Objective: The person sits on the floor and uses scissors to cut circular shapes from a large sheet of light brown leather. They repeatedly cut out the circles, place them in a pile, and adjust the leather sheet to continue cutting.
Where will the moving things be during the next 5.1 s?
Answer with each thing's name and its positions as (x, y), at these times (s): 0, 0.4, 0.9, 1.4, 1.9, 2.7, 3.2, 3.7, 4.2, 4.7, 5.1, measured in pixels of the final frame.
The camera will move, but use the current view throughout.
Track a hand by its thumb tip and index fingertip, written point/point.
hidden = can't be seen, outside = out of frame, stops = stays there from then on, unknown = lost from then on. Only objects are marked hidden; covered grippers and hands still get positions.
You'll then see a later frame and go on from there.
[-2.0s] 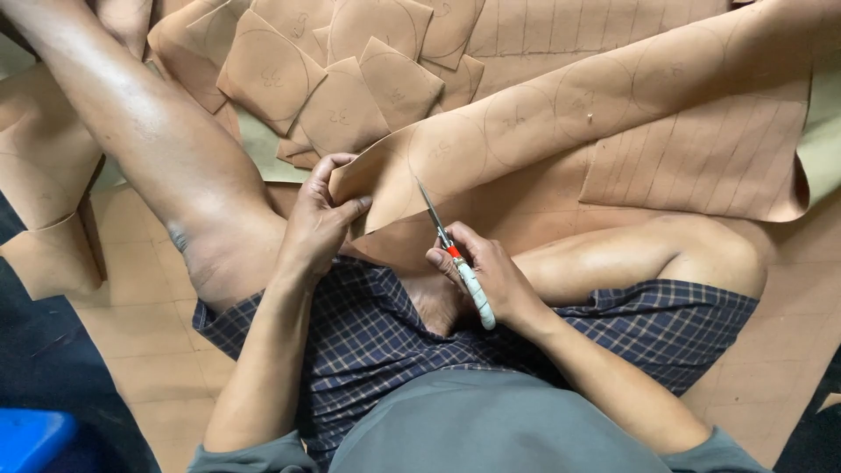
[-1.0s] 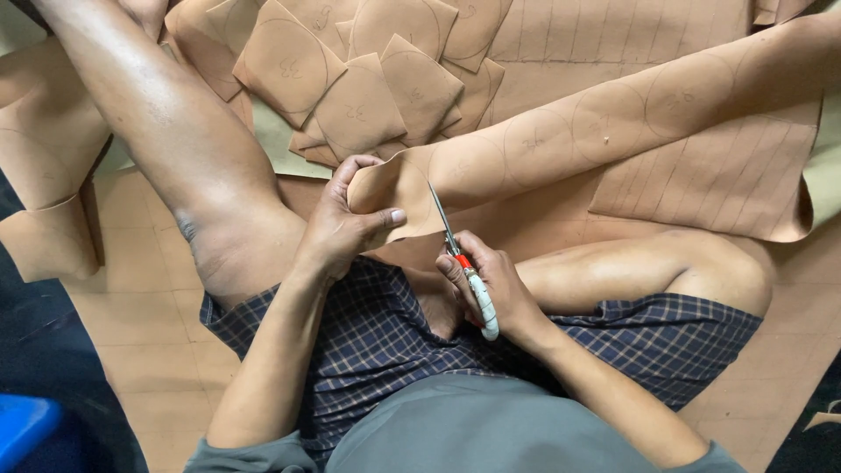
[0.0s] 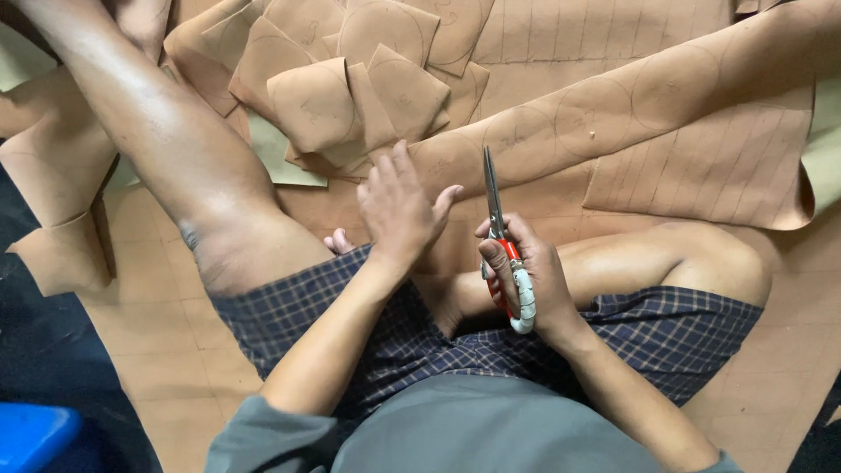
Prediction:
red scissors with white-wrapped handle: (505, 246) (497, 267) (482, 238) (478, 234) (481, 220) (510, 241) (484, 232) (480, 230) (477, 242) (470, 229) (464, 211)
tan leather strip marked with circles: (605, 112) (611, 101) (595, 108) (595, 110) (623, 95) (637, 95) (609, 100) (599, 99) (601, 99) (586, 98) (636, 84)
tan leather square: hidden hidden hidden hidden (419, 185) (311, 89) stops
left hand: (458, 192)/(399, 141) (437, 174)/(430, 151) (434, 183)/(418, 157) (430, 198)/(416, 171) (433, 210)/(422, 172) (467, 179)/(451, 163) (445, 191)/(429, 156) (436, 191)/(423, 155) (424, 198)/(416, 164) (426, 212)/(418, 175) (417, 224)/(416, 193)
right hand: (480, 240)/(477, 239) (473, 258)/(474, 271) (460, 232)/(462, 245) (457, 229)/(458, 246) (457, 216)/(462, 232) (487, 238)/(484, 236) (461, 222)/(464, 241) (457, 223)/(458, 238) (458, 238)/(462, 244) (448, 228)/(453, 238) (441, 209)/(447, 217)

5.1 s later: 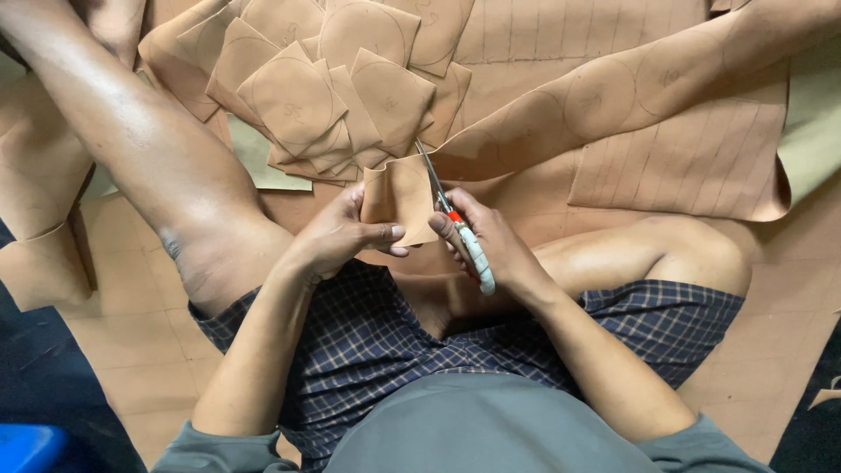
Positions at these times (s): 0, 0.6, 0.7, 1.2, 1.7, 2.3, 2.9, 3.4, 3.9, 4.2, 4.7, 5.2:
red scissors with white-wrapped handle: (452, 217) (516, 217) (510, 226) (470, 259) (446, 243) (442, 239) (438, 234) (442, 212) (505, 232) (493, 257) (469, 231) (463, 227)
tan leather strip marked with circles: (618, 89) (613, 94) (627, 89) (593, 100) (562, 106) (555, 111) (552, 109) (585, 101) (585, 101) (591, 94) (555, 122) (550, 121)
tan leather square: (398, 200) (281, 94) stops
leather square with pale green back: hidden hidden hidden hidden hidden hidden hidden (328, 151) (344, 77) stops
left hand: (406, 230)/(404, 199) (473, 179)/(417, 150) (462, 179)/(447, 165) (399, 196)/(381, 159) (404, 205)/(385, 178) (403, 212)/(380, 179) (403, 221)/(378, 178) (359, 178)/(309, 151) (443, 170)/(404, 109) (425, 166)/(414, 154) (412, 184)/(393, 166) (416, 190)/(399, 170)
right hand: (429, 216)/(435, 223) (493, 210)/(487, 211) (488, 222)/(485, 221) (447, 259)/(452, 269) (420, 245)/(427, 248) (417, 238)/(428, 247) (414, 230)/(421, 234) (415, 216)/(422, 216) (483, 230)/(481, 229) (471, 254)/(474, 270) (446, 228)/(452, 243) (441, 225)/(444, 237)

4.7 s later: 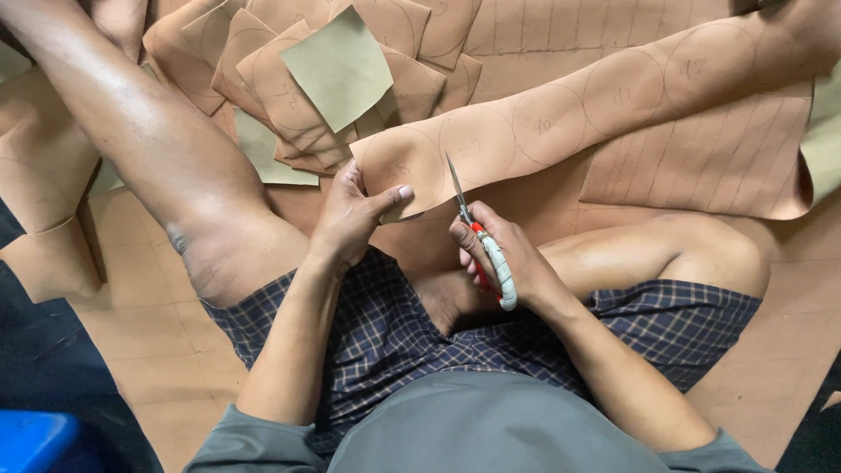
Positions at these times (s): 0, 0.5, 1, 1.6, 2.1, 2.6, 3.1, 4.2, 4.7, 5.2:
red scissors with white-wrapped handle: (473, 229) (467, 223) (465, 229) (453, 209) (507, 234) (496, 235) (474, 235) (471, 222) (465, 203) (508, 196)
tan leather strip marked with circles: (565, 116) (560, 115) (561, 115) (584, 101) (584, 101) (584, 101) (559, 106) (552, 106) (587, 90) (586, 96)
tan leather square: hidden hidden hidden (385, 183) (344, 95) (296, 23) stops
tan leather square: hidden hidden hidden hidden hidden hidden hidden hidden (400, 176) (247, 55)
left hand: (415, 179)/(396, 160) (418, 185)/(401, 165) (411, 195)/(397, 170) (390, 215)/(377, 184) (355, 111)/(339, 92) (456, 165)/(412, 148) (429, 179)/(404, 157) (425, 192)/(412, 175) (421, 206)/(412, 186) (470, 173)/(418, 141)
right hand: (449, 225)/(455, 240) (444, 221)/(447, 234) (442, 228)/(448, 236) (426, 216)/(434, 215) (478, 230)/(479, 225) (475, 233)/(473, 234) (452, 227)/(454, 244) (448, 221)/(449, 231) (444, 201)/(447, 212) (487, 189)/(483, 190)

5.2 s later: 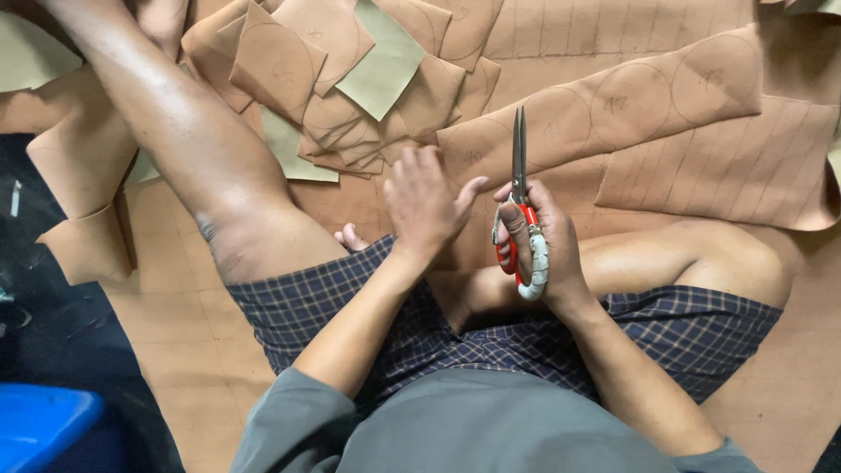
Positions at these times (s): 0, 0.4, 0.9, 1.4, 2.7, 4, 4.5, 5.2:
red scissors with white-wrapped handle: (522, 209) (510, 238) (516, 244) (472, 253) (467, 237) (462, 224) (460, 202) (503, 254)
tan leather strip marked with circles: (602, 113) (602, 113) (592, 117) (502, 123) (501, 132) (494, 131) (527, 123) (532, 121)
tan leather square: hidden hidden hidden hidden hidden hidden (391, 175) (235, 51)
left hand: (485, 184)/(434, 151) (484, 185)/(449, 129) (472, 181)/(464, 166) (410, 145)/(389, 133) (422, 173)/(403, 154) (412, 188)/(396, 163) (406, 200)/(395, 177) (450, 152)/(442, 139)
right hand: (501, 201)/(496, 201) (493, 231)/(484, 234) (501, 239)/(488, 237) (451, 243)/(451, 260) (442, 230)/(443, 245) (437, 221)/(441, 227) (432, 198)/(438, 213) (484, 249)/(475, 256)

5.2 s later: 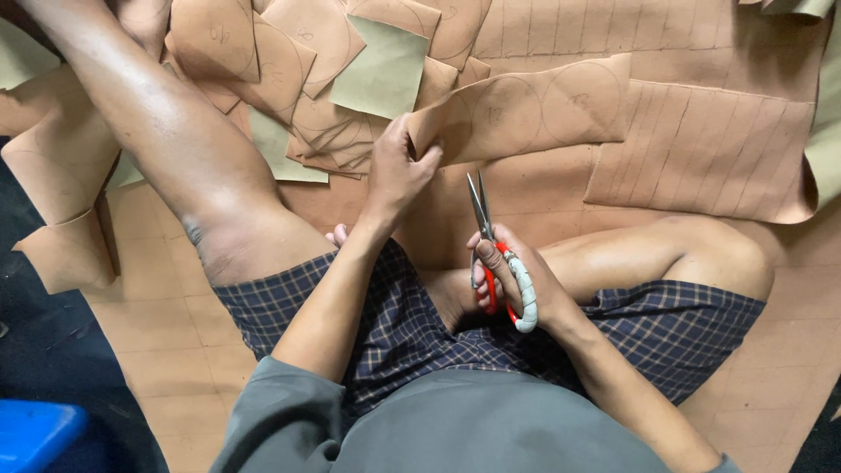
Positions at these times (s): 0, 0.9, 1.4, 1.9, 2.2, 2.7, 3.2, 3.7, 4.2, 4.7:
red scissors with white-wrapped handle: (494, 247) (478, 234) (476, 225) (472, 213) (473, 217) (498, 202) (497, 241) (485, 245) (480, 227) (480, 223)
tan leather strip marked with circles: (520, 114) (487, 135) (484, 139) (481, 137) (483, 136) (506, 129) (504, 133) (464, 143) (464, 152) (465, 158)
tan leather square: hidden hidden hidden hidden (412, 159) (295, 89) (298, 62) stops
left hand: (440, 147)/(431, 134) (426, 180)/(417, 161) (442, 154)/(425, 139) (444, 163)/(424, 149) (444, 172)/(427, 154) (350, 103)/(330, 116) (454, 166)/(442, 156) (448, 140)/(439, 133) (451, 170)/(431, 135) (438, 187)/(425, 152)
right hand: (475, 241)/(466, 250) (457, 227)/(460, 239) (454, 217)/(453, 228) (449, 208)/(450, 216) (451, 211)/(454, 220) (476, 189)/(472, 196) (476, 234)/(472, 250) (466, 229)/(464, 251) (458, 217)/(463, 242) (459, 215)/(459, 234)

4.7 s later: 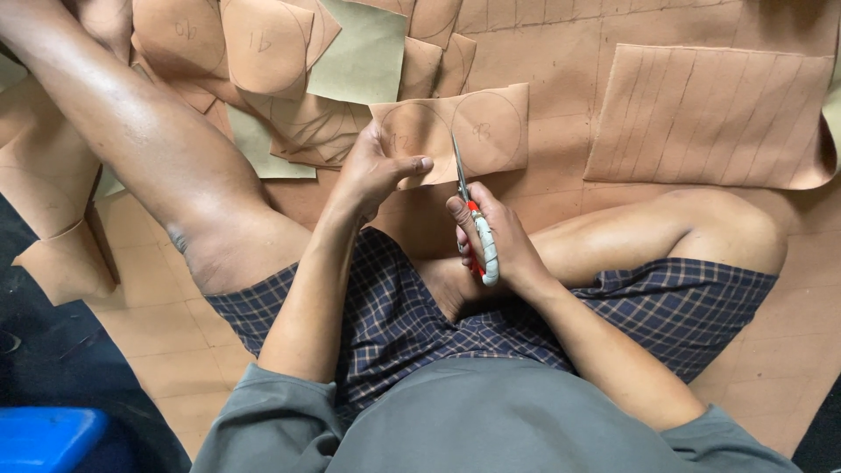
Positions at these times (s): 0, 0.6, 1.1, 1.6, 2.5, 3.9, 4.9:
red scissors with white-wrapped handle: (470, 205) (467, 210) (470, 201) (471, 201) (529, 169) (460, 174) (526, 126)
tan leather strip marked with circles: (451, 137) (444, 138) (447, 139) (483, 130) (466, 155) (175, 43) (175, 43)
tan leather square: hidden hidden hidden (408, 152) (174, 43) stops
curled tan leather strip with green back: (45, 164) (45, 164) (45, 164) (45, 164) (45, 164) (136, 203) (450, 401)
left hand: (427, 168)/(411, 132) (426, 153)/(411, 120) (433, 152)/(414, 133) (436, 154)/(419, 135) (501, 149)/(490, 129) (150, 196)/(146, 188) (483, 458)/(520, 437)
right hand: (447, 198)/(450, 218) (442, 204)/(450, 219) (446, 195)/(449, 204) (444, 192)/(449, 206) (525, 157)/(508, 160) (436, 170)/(441, 168) (544, 151)/(545, 119)

